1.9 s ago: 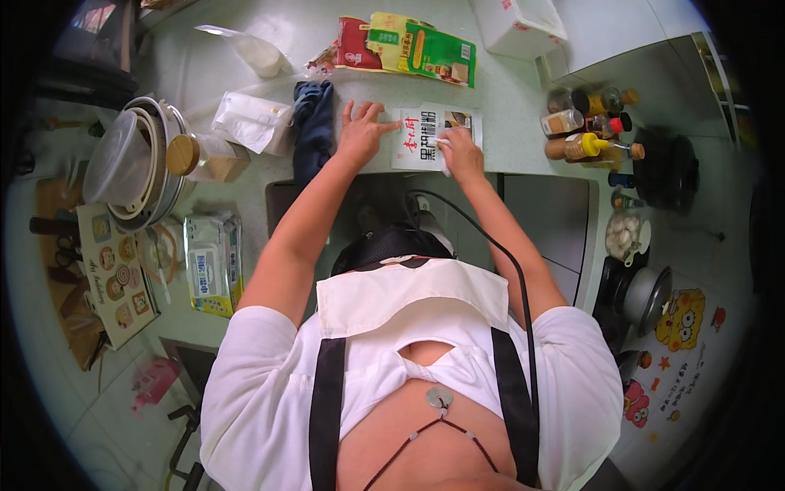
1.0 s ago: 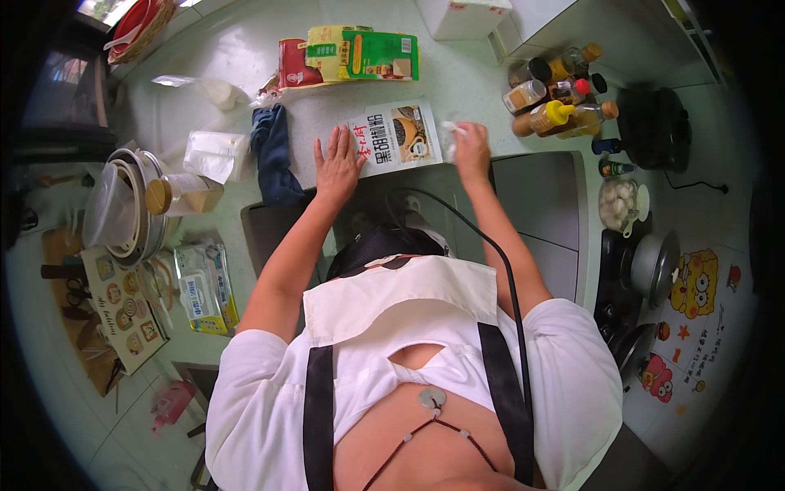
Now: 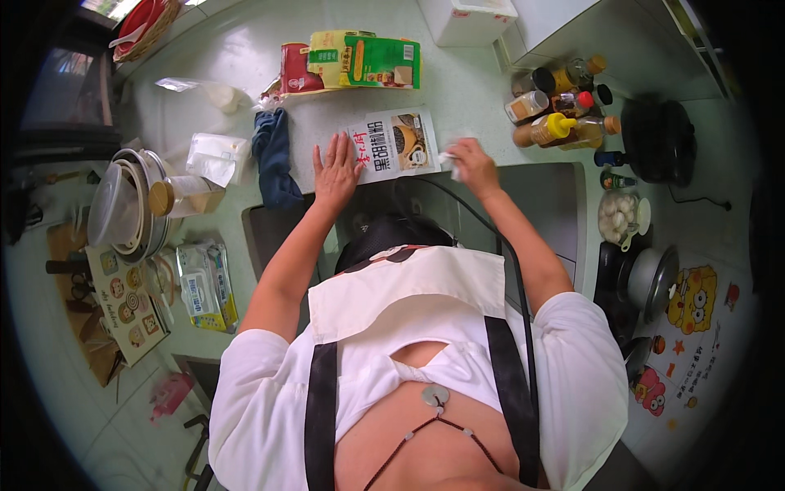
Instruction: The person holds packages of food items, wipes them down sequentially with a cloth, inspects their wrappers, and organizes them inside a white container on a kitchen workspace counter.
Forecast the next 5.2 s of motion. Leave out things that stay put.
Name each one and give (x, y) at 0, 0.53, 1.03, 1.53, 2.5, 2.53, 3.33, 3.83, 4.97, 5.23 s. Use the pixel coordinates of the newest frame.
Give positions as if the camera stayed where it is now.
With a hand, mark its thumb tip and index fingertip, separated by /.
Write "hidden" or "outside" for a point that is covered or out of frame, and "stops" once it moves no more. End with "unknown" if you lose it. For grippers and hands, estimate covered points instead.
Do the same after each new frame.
white black-pepper packet: (391, 145) (392, 146) (389, 149) (391, 147) (387, 150) (385, 149) (397, 145) (391, 144) (423, 66) (451, 46)
crumpled white wipe: (450, 163) (460, 144) (370, 126) (458, 127) (375, 132) (378, 131) (442, 131) (429, 121) (444, 118) (444, 118)
left hand: (360, 165)/(348, 140) (361, 165)/(352, 140) (362, 170)/(366, 147) (361, 167)/(365, 144) (362, 166)/(366, 144) (362, 165)/(366, 144) (361, 154)/(347, 140) (351, 153)/(337, 147) (381, 60)/(379, 59) (412, 33)/(408, 29)
right hand: (454, 157)/(448, 154) (460, 142)/(456, 132) (374, 128)/(377, 125) (455, 123)/(455, 118) (387, 133)/(384, 126) (390, 131)/(386, 125) (445, 143)/(450, 128) (420, 130)/(426, 120) (465, 91)/(469, 60) (484, 47)/(489, 34)

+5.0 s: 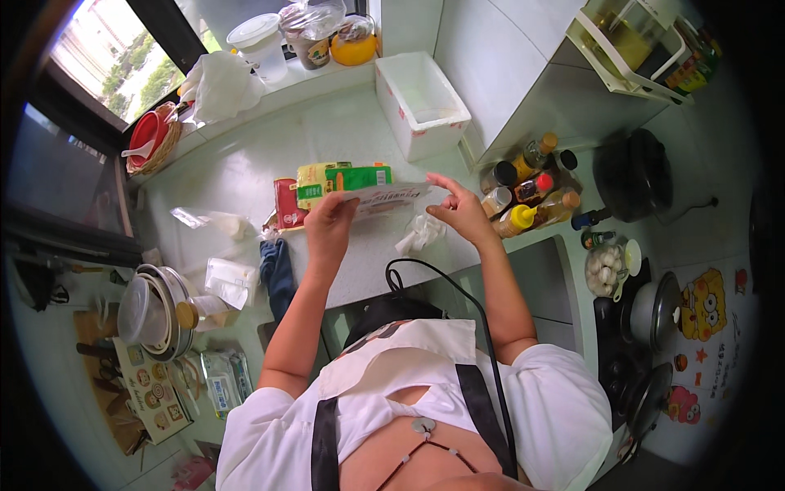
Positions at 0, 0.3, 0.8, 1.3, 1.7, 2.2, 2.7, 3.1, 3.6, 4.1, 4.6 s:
white black-pepper packet: (390, 198) (412, 173) (443, 78) (439, 75) (437, 67) (435, 62) (432, 83) (433, 93) (433, 88) (430, 82) (423, 85)
left hand: (353, 201)/(352, 200) (375, 171)/(372, 167) (411, 79)/(410, 72) (409, 81)/(403, 69) (397, 117)/(390, 103) (388, 170)/(389, 163) (382, 185)/(383, 178) (382, 194)/(384, 186) (364, 204)/(365, 197) (344, 207)/(345, 200) (316, 233)/(318, 226)
right hand: (430, 211)/(430, 180) (440, 167)/(443, 151) (471, 81)/(471, 82) (470, 72)/(470, 74) (468, 65)/(475, 72) (457, 59)/(463, 67) (448, 81)/(451, 86) (445, 86)/(455, 79) (446, 79)/(449, 81) (451, 79)/(462, 64) (389, 182)/(395, 163)

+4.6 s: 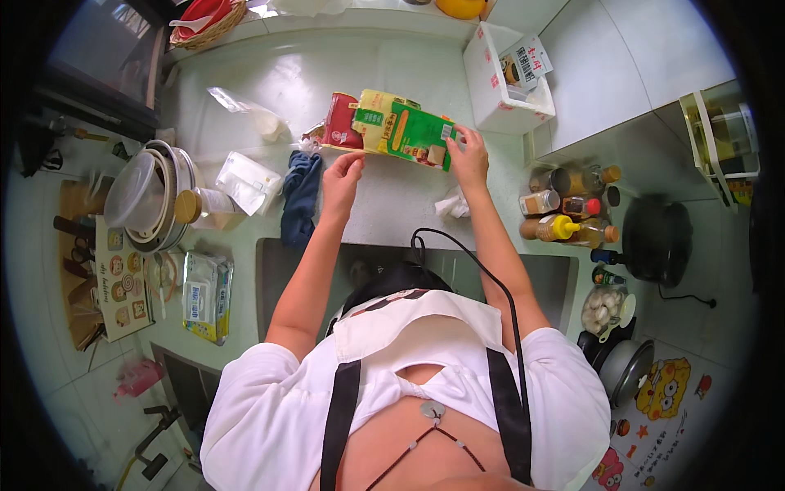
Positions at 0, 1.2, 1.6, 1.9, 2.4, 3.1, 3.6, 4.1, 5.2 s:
green seasoning packet: (416, 135) (412, 158) (411, 156) (411, 156) (412, 158) (409, 166) (391, 212) stops
crumpled white wipe: (451, 205) (451, 205) (451, 205) (451, 205) (451, 205) (451, 205) (451, 205) (475, 180) (423, 195)
left hand: (359, 162)/(363, 155) (387, 163)/(386, 158) (380, 141)/(382, 137) (373, 135)/(379, 134) (377, 136)/(382, 136) (373, 142)/(380, 141) (351, 187)/(354, 182) (352, 235)/(354, 224) (384, 245)/(378, 219)
right hand: (449, 140)/(462, 124) (439, 179)/(445, 169) (438, 182)/(437, 181) (438, 184)/(437, 181) (437, 187)/(436, 183) (434, 193)/(432, 190) (434, 229)/(415, 211) (470, 186)/(477, 170) (429, 207)/(422, 195)

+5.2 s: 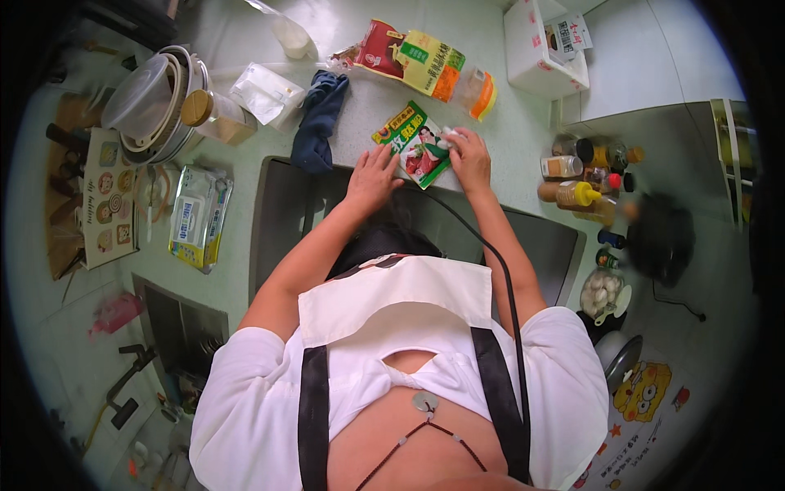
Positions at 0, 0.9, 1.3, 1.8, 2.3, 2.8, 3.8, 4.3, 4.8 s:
green seasoning packet: (415, 145) (417, 149) (417, 149) (415, 146) (418, 148) (418, 147) (423, 146) (423, 146) (425, 132)
crumpled white wipe: (448, 136) (392, 130) (392, 130) (438, 125) (429, 121) (444, 127) (420, 177) (400, 161) (433, 131)
left hand: (399, 181)/(396, 154) (399, 184)/(394, 155) (399, 184)/(394, 157) (399, 163)/(396, 152) (402, 161)/(406, 129) (387, 150)/(405, 128) (381, 146)/(404, 129) (382, 143)/(404, 128) (401, 156)/(402, 141)
right hand: (452, 150)/(448, 135) (400, 132)/(395, 127) (403, 131)/(394, 126) (442, 132)/(435, 121) (427, 130)/(419, 119) (443, 137)/(436, 124) (434, 191)/(424, 179) (410, 175)/(402, 168) (448, 147)/(440, 135)

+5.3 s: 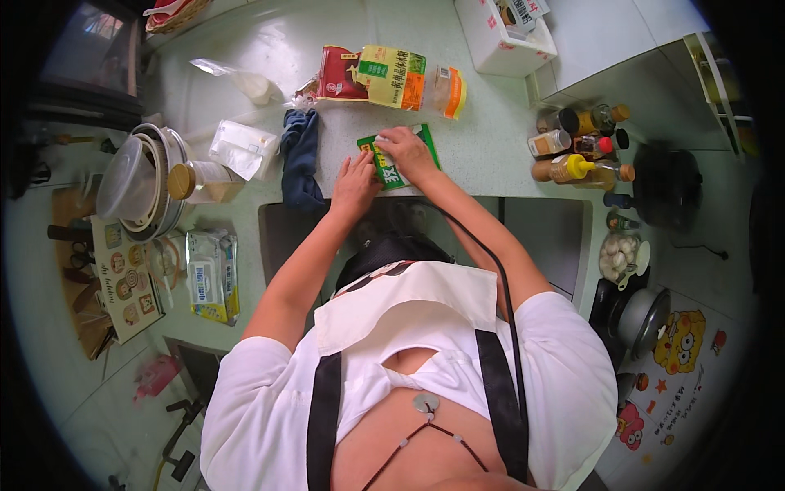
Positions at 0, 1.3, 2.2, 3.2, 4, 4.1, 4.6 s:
crumpled white wipe: (380, 144) (407, 177) (410, 172) (416, 179) (450, 165) (446, 159) (452, 181)
right hand: (392, 149)/(382, 143) (418, 183)/(407, 178) (420, 181)/(412, 178) (432, 182)/(419, 174) (454, 172)/(448, 155) (449, 169)/(443, 151) (456, 188)/(447, 169)

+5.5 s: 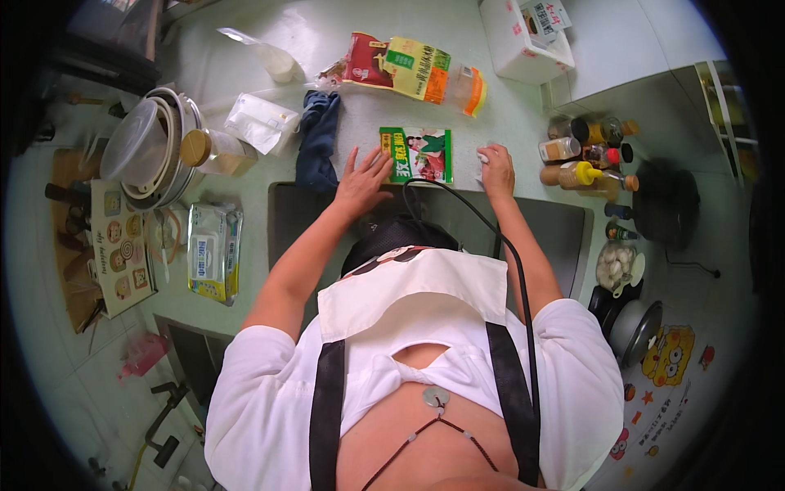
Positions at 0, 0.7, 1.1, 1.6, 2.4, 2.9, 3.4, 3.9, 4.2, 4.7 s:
green seasoning packet: (416, 155) (456, 149) (424, 161) stops
crumpled white wipe: (483, 160) (490, 173) (482, 165) (400, 144) (431, 145) (405, 165) (480, 171) (396, 172) (400, 187) (492, 204)
left hand: (387, 189)/(391, 162) (428, 141)/(428, 137) (387, 159)/(388, 140) (387, 178)/(394, 157) (387, 177)/(395, 156) (378, 167)/(395, 153) (388, 174)/(396, 157) (381, 175)/(390, 146) (377, 172)/(389, 147) (389, 189)/(400, 165)
right hand: (484, 162)/(477, 151) (487, 176)/(490, 164) (479, 166)/(482, 154) (408, 146)/(401, 139) (439, 153)/(429, 143) (413, 169)/(405, 158) (482, 176)/(475, 163) (401, 174)/(393, 162) (411, 193)/(403, 187) (496, 210)/(491, 200)

